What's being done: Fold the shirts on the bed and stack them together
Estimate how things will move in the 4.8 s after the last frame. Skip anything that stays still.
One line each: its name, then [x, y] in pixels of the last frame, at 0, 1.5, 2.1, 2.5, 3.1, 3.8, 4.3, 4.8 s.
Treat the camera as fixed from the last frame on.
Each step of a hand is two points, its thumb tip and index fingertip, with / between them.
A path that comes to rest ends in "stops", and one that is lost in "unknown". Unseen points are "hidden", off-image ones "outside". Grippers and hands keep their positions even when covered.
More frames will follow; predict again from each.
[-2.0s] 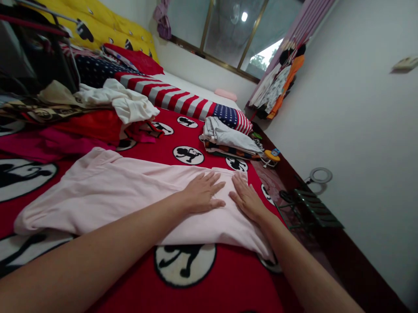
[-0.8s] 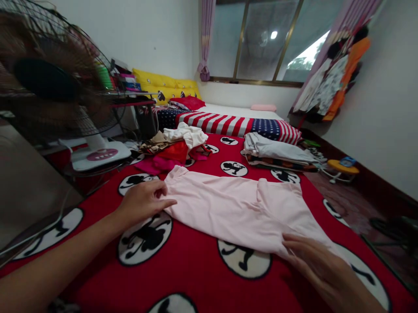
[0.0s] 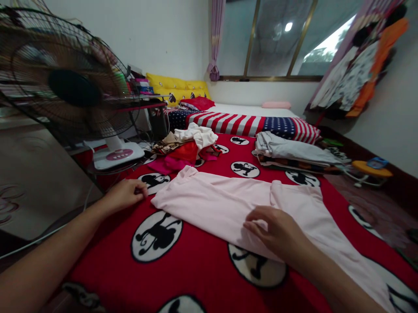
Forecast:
pink T-shirt with panda print: [248, 207] [262, 212] [280, 215] [275, 220] [265, 215] [294, 229] [297, 231] [287, 229]
left hand: [147, 194]/[148, 197] [183, 170]/[172, 180] [237, 182]/[243, 178] [228, 184]/[227, 181] [237, 199]/[240, 185] [255, 257]/[267, 247] [256, 252]/[260, 251] [252, 210]/[265, 208]
right hand: [245, 224]/[245, 226] [221, 225]/[216, 220] [266, 188]/[240, 185] [253, 197]/[249, 193] [268, 185]/[268, 171] [348, 241]/[349, 226] [355, 249]/[357, 236] [292, 189]/[283, 188]

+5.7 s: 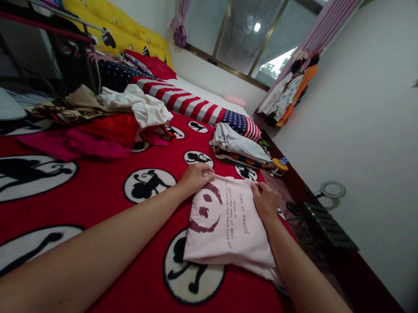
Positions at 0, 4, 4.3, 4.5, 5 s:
pink T-shirt with panda print: [229, 224] hidden [246, 142] [249, 146] [249, 146]
left hand: [215, 176]/[214, 175] [190, 163]/[193, 165] [192, 168]/[194, 167] [192, 167]/[193, 166] [191, 173]/[194, 166]

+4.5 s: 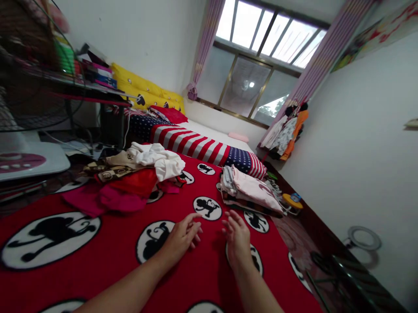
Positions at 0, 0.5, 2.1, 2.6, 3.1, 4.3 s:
white T-shirt with blue lettering: [159, 159] [159, 159] [209, 201] [203, 226] [193, 223] [175, 252]
left hand: [202, 222]/[202, 217] [201, 228]/[204, 218] [205, 223]/[209, 214] [200, 268]/[206, 248] [202, 267]/[208, 249] [176, 218]/[173, 201]
right hand: [228, 216]/[232, 212] [203, 231]/[204, 226] [237, 226]/[228, 220] unknown

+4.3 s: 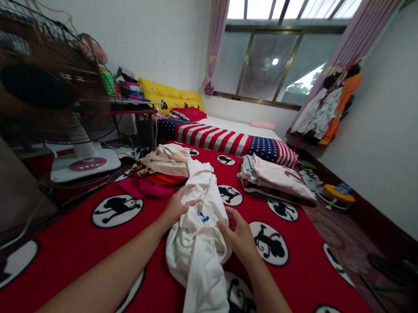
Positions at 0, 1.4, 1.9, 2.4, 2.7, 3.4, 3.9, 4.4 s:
white T-shirt with blue lettering: [199, 228] [223, 218] [229, 225] [227, 227] [227, 226] [220, 228] [225, 231] [227, 225]
left hand: [198, 201]/[195, 187] [198, 207]/[205, 192] [205, 211]/[206, 208] [203, 206]/[205, 197] [208, 212]/[212, 206] [203, 206]/[206, 204] [211, 216]/[208, 217] [154, 176]/[156, 181]
right hand: [221, 220]/[222, 210] [225, 231]/[220, 218] [311, 217]/[309, 215] [262, 208]/[273, 197] [260, 214]/[262, 213] [235, 222]/[236, 203] [257, 209]/[254, 211] [304, 219]/[315, 213]

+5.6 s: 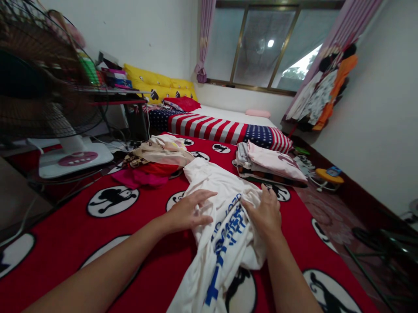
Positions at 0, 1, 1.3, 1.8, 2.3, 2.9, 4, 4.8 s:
white T-shirt with blue lettering: [222, 230] [214, 252] [218, 201] [217, 215] [218, 216] [212, 224] [231, 251] [202, 243]
left hand: [213, 221]/[217, 198] [196, 213]/[202, 203] [165, 167]/[166, 155] [204, 211]/[209, 201] [203, 210]/[206, 204] [176, 213]/[174, 210] [97, 300]/[125, 282] [68, 251]/[88, 237]
right hand: [245, 199]/[262, 185] [245, 209]/[247, 207] [270, 189]/[289, 181] [247, 199]/[250, 191] [247, 199]/[250, 191] [243, 231]/[246, 232] [341, 229]/[336, 221] outside/[346, 310]

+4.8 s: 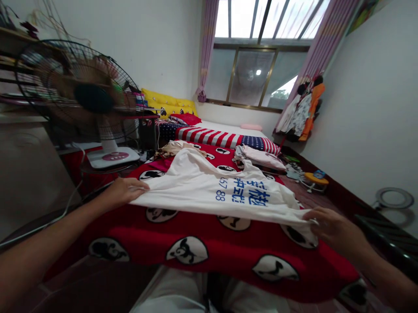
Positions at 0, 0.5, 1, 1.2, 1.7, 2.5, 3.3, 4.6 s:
white T-shirt with blue lettering: [219, 190] [220, 204] [215, 208] [213, 207] [216, 202] [217, 206] hidden [214, 205]
left hand: [146, 191]/[149, 191] [170, 188]/[172, 185] [211, 178]/[210, 178] [210, 173]/[205, 167] [207, 171]/[202, 165] stops
right hand: [310, 227]/[300, 223] [286, 210]/[280, 210] [262, 212]/[258, 212] [262, 212]/[257, 212] [272, 187]/[270, 188] [247, 166]/[249, 159] unknown

